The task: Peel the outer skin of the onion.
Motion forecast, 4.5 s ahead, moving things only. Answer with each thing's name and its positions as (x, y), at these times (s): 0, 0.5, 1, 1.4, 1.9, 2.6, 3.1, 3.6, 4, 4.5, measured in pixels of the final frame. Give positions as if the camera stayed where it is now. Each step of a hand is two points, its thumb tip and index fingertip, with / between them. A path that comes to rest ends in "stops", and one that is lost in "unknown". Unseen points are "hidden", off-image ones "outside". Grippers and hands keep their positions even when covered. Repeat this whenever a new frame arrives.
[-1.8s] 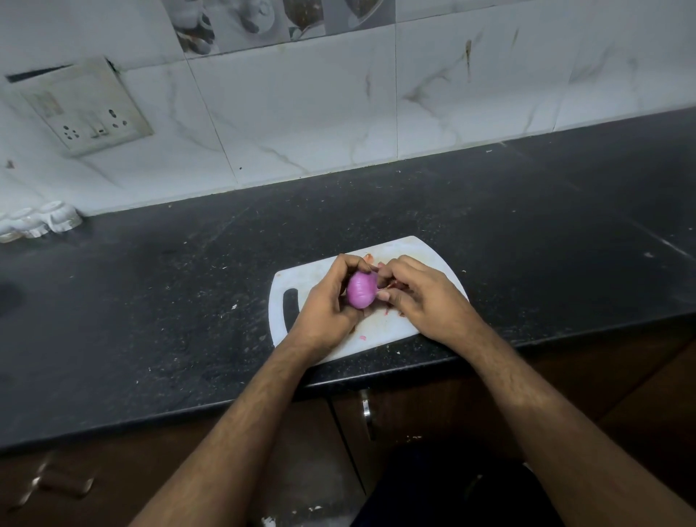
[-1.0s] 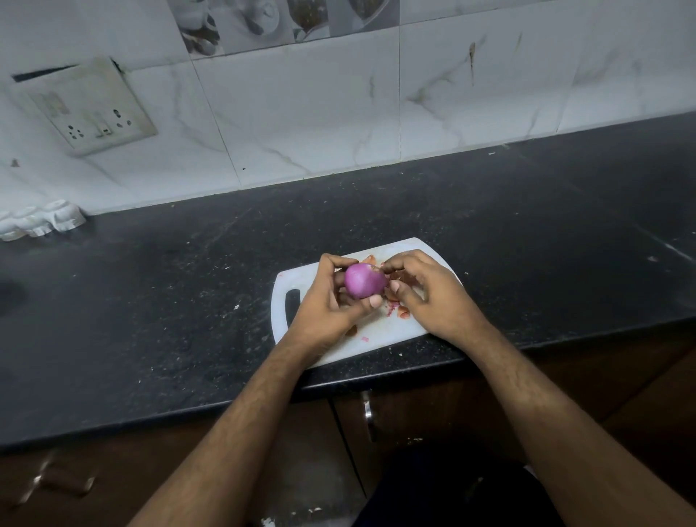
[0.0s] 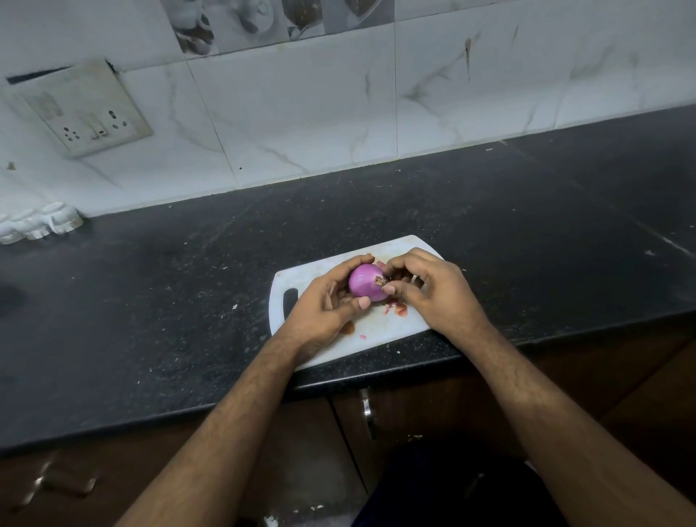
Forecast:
purple onion: (369, 283) (368, 280) (363, 279) (365, 281) (367, 282) (372, 285) (371, 284) (357, 273) (365, 283) (368, 277)
left hand: (370, 299)/(368, 260) (368, 293)/(366, 261) (357, 271)/(360, 265) (365, 280)/(360, 265) (368, 285)/(357, 264) (376, 295)/(360, 273) (375, 297)/(363, 265) (358, 281)/(354, 254) (349, 264)/(356, 271) (387, 296)/(371, 258)
right hand: (386, 289)/(385, 275) (389, 279)/(392, 271) (383, 286)/(380, 267) (388, 282)/(383, 279) (389, 281)/(387, 276) (388, 280)/(390, 280) (389, 275)/(391, 286) (388, 282)/(381, 273) (385, 276)/(379, 261) (391, 272)/(383, 269)

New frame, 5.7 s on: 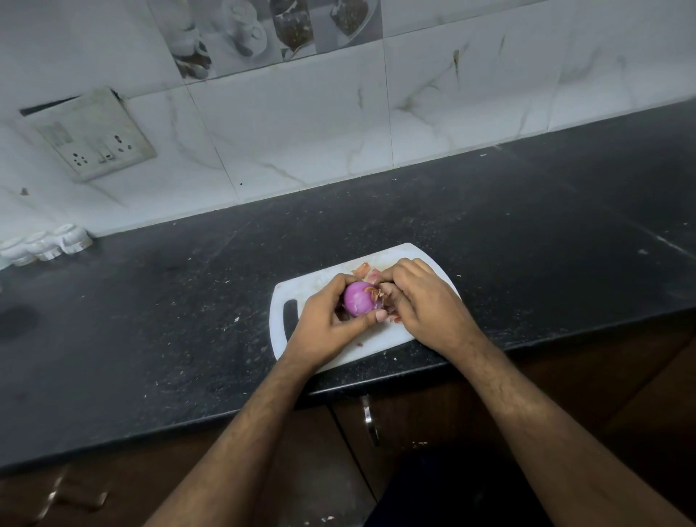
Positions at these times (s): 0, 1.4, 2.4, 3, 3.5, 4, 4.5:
purple onion: (362, 299) (363, 300) (361, 304) (349, 297) (348, 301) (351, 308) (351, 306)
left hand: (384, 312)/(369, 289) (383, 317)/(367, 282) (383, 314)/(379, 284) (373, 310)/(361, 286) (377, 323)/(355, 292) (378, 326)/(350, 304) (376, 325)/(353, 301)
right hand: (382, 285)/(379, 284) (380, 300)/(377, 293) (387, 299)/(378, 298) (369, 286)/(365, 291) (362, 296)/(359, 291) (374, 297)/(364, 295) (365, 294)/(361, 299)

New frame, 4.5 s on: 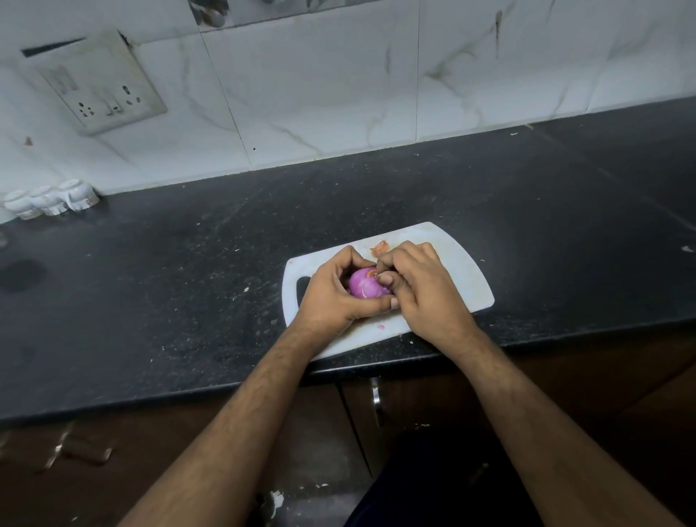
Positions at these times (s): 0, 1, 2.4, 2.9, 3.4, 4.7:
purple onion: (369, 285) (369, 282) (368, 282) (367, 275) (343, 275) (357, 273)
left hand: (394, 306)/(370, 279) (397, 304)/(377, 276) (361, 263)/(376, 264) (379, 277)/(372, 254) (357, 283)/(349, 264) (347, 260)/(357, 255)
right hand: (384, 272)/(380, 277) (382, 273)/(379, 273) (374, 264)/(369, 271) (389, 267)/(381, 272) (417, 232)/(409, 240) (376, 260)/(369, 253)

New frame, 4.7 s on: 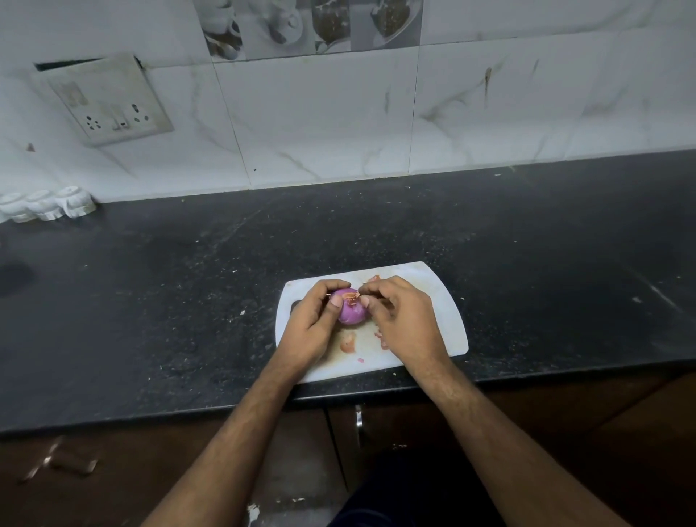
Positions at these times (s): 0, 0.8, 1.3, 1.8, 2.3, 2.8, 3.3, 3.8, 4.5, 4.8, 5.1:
left hand: (340, 295)/(349, 289) (346, 299)/(353, 289) (346, 297)/(350, 287) (365, 318)/(354, 283) (369, 323)/(354, 289) (371, 330)/(345, 293) (370, 327)/(349, 290) (363, 327)/(347, 293) (358, 325)/(343, 292) (360, 327)/(346, 293) (363, 330)/(349, 295)
right hand: (367, 297)/(361, 289) (368, 303)/(365, 296) (368, 294)/(367, 292) (377, 292)/(368, 283) (367, 296)/(362, 294) (389, 289)/(381, 291) (376, 297)/(365, 285) (364, 305)/(359, 298) (365, 304)/(356, 298) (366, 309)/(357, 298) (369, 305)/(358, 304)

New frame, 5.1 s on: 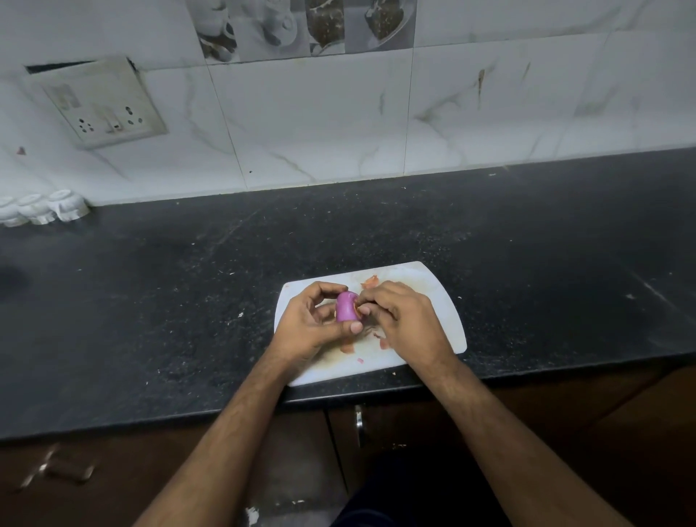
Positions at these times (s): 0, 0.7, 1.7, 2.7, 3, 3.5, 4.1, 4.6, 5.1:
purple onion: (348, 308) (337, 297) (341, 300) (341, 300) (366, 300) (431, 288) (412, 271) (410, 270) (407, 279)
left hand: (362, 330)/(347, 296) (341, 295)/(339, 278) (350, 317)/(344, 283) (351, 319)/(342, 283) (382, 324)/(366, 263) (370, 306)/(345, 268) (353, 291)/(354, 293) stops
right hand: (367, 306)/(356, 305) (372, 304)/(366, 312) (360, 285)/(353, 294) (386, 280)/(373, 286) (368, 288)/(370, 274) (416, 291)/(429, 265) (405, 277)/(412, 248) (413, 262)/(425, 255) (406, 275)/(413, 258)

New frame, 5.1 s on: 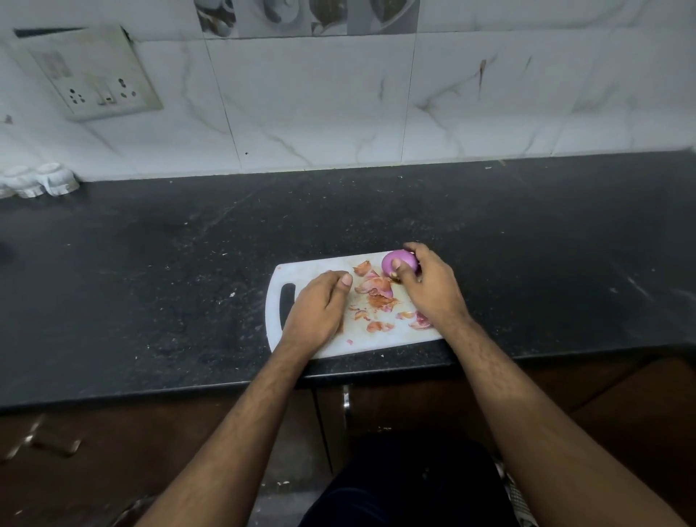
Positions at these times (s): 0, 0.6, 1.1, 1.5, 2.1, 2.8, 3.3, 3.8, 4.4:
purple onion: (399, 265) (356, 272) (346, 286) (343, 288) (335, 286) (338, 288) (335, 286) (340, 284) (342, 280)
left hand: (347, 274)/(350, 279) (340, 260)/(353, 256) (340, 269)/(352, 268) (339, 268)/(351, 271) (324, 267)/(337, 269) (332, 267)/(344, 273) (330, 264)/(341, 271) (336, 259)/(349, 263) (350, 266)/(352, 259)
right hand: (399, 260)/(406, 245) (354, 281)/(365, 246) (352, 278)/(353, 273) (352, 269)/(350, 280) (363, 261)/(356, 261) (346, 272)/(348, 279) (350, 270)/(341, 285) (346, 266)/(351, 270) (359, 266)/(350, 280)

